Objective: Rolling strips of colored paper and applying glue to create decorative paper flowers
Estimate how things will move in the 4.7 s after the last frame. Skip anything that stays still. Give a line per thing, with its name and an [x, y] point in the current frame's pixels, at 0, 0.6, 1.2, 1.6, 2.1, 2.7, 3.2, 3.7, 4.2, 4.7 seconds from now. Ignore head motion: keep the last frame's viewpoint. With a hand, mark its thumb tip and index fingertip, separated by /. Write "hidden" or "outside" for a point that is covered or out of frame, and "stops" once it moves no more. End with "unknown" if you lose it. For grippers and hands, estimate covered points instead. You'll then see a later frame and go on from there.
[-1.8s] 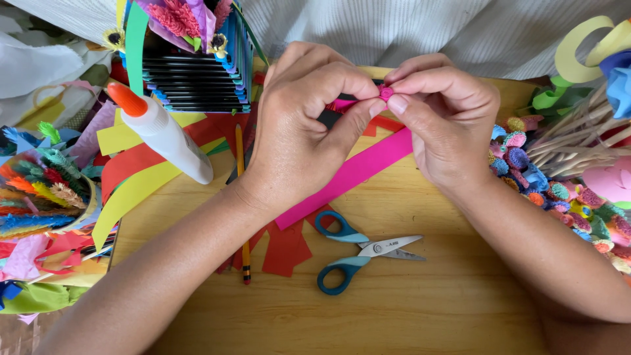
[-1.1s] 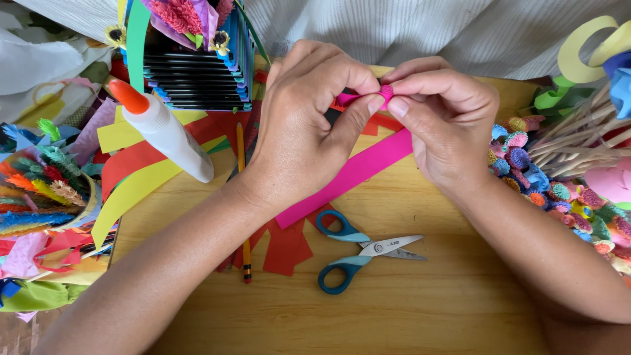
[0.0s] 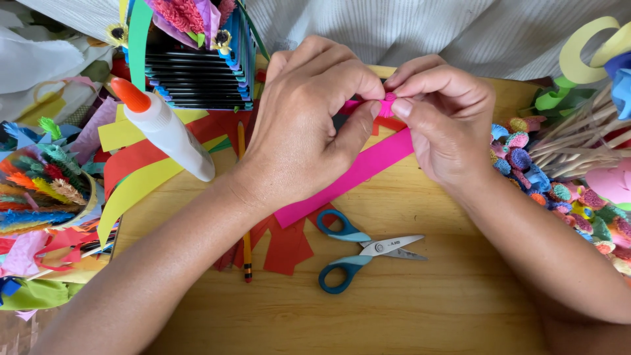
small pink fringed paper roll: [387, 105] [392, 115] [396, 147] [392, 134] [376, 96] [386, 106] [387, 113] [392, 115] [398, 119] [383, 106]
left hand: [368, 108]/[370, 109] [396, 106]/[387, 94] [408, 119]/[416, 137] [398, 109]/[394, 116] [375, 90]/[356, 88] [400, 99]/[375, 102] [382, 93]/[377, 103] [401, 110]/[395, 95] [405, 115]/[389, 115] [399, 104]/[378, 103]
right hand: [393, 105]/[401, 95] [400, 116]/[401, 103] [409, 139]/[402, 135] [397, 122]/[392, 115] [379, 101]/[379, 86] [392, 102]/[391, 94] [397, 103]/[393, 95] [403, 113]/[396, 106] [406, 116]/[402, 96] [396, 98]/[388, 87]

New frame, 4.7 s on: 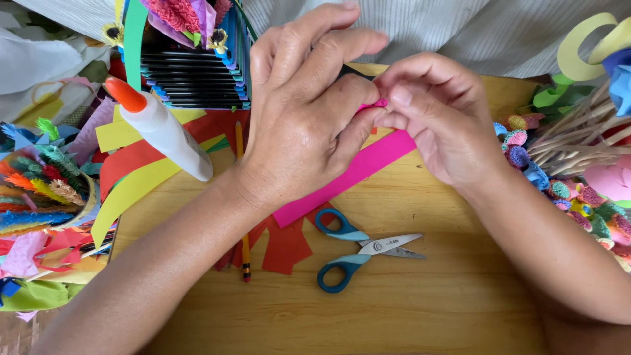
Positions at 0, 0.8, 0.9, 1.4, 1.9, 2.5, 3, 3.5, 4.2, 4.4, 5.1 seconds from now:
small pink fringed paper roll: [380, 104] [382, 109] [382, 110] [381, 115] [388, 105] [390, 102] [379, 109] [388, 108] [390, 104] [393, 102] [385, 122]
white glue bottle with orange nozzle: [166, 135] [166, 135] [166, 135] [166, 135] [166, 135] [166, 135] [166, 135] [151, 134] [284, 101] [288, 105] [286, 113]
left hand: [396, 102]/[375, 100] [377, 97]/[374, 105] [373, 97]/[371, 108] [369, 101]/[371, 111] [381, 94]/[374, 103] [363, 82]/[357, 71] [304, 146]/[305, 134] [190, 166]/[167, 183] [297, 132]/[292, 113] [294, 139]/[295, 116] [347, 167]/[361, 144]
right hand: [393, 96]/[386, 85] [389, 98]/[390, 86] [390, 99]/[391, 90] [389, 103]/[390, 94] [379, 118]/[394, 101] [398, 103]/[401, 111] [393, 104]/[391, 120] [401, 101]/[400, 115] [384, 102]/[402, 109] [386, 102]/[403, 112] [378, 119]/[397, 124]

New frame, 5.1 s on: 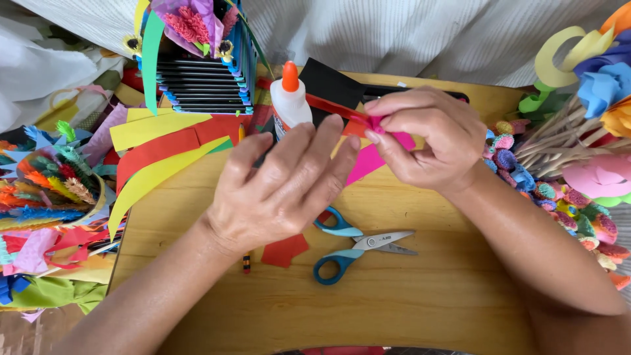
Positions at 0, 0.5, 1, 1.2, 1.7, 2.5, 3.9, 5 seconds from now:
small pink fringed paper roll: [376, 123] [366, 137] [364, 139] [360, 140] [350, 151] [359, 133] [388, 93] [388, 103]
white glue bottle with orange nozzle: [293, 114] [293, 114] [293, 114] [293, 114] [293, 114] [293, 114] [309, 8] [334, 23]
left hand: [340, 161]/[353, 141] [349, 164]/[353, 138] [355, 166]/[354, 140] [354, 166]/[348, 143] [314, 157]/[335, 155] [316, 158]/[350, 138] outside outside
right hand: [369, 120]/[386, 125] [362, 135]/[378, 137] [360, 135]/[376, 139] [358, 136]/[373, 139] [349, 150]/[362, 152] [357, 132]/[371, 135] [380, 93]/[398, 100] [374, 103]/[397, 105]

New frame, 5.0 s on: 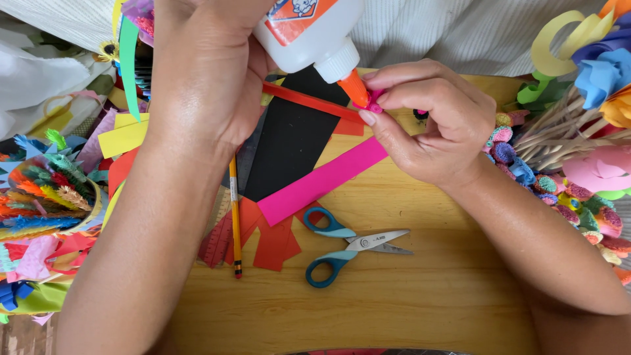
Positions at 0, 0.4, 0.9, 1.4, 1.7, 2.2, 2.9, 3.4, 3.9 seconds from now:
white glue bottle with orange nozzle: [308, 22] [310, 26] [306, 25] [290, 22] [312, 29] [315, 34] [221, 45] [117, 110] [148, 127]
left hand: outside outside/[250, 6] outside/[218, 10] [245, 3]/[191, 3] outside/[231, 12] outside/[227, 23] [241, 9]/[190, 8] [157, 150]/[162, 135] [168, 152]/[176, 146]
right hand: [359, 103]/[382, 105] [362, 102]/[384, 107] [362, 101]/[385, 104] [365, 109]/[373, 116] [371, 102]/[377, 118] [371, 105]/[378, 117] [368, 101]/[379, 103] stops

